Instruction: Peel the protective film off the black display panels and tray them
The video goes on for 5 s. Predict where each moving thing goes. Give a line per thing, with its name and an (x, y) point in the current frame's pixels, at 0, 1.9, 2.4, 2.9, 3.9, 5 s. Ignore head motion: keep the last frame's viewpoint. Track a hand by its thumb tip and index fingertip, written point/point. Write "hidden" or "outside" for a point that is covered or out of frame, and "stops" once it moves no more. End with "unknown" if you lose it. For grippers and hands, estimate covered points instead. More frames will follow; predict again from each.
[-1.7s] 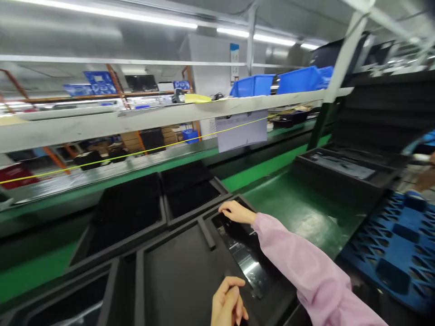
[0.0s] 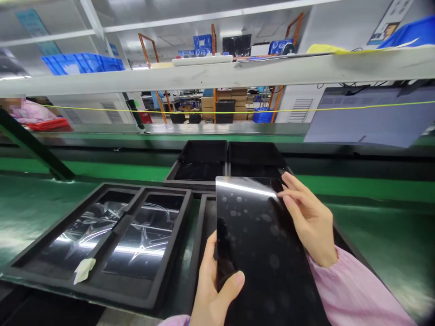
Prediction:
black display panel: (265, 258) (269, 245) (264, 250) (261, 253) (264, 268) (242, 273)
clear protective film: (265, 254) hidden (302, 268) (269, 252) (246, 224) (250, 212)
left hand: (241, 265)/(222, 229) (256, 321)/(216, 231) unknown

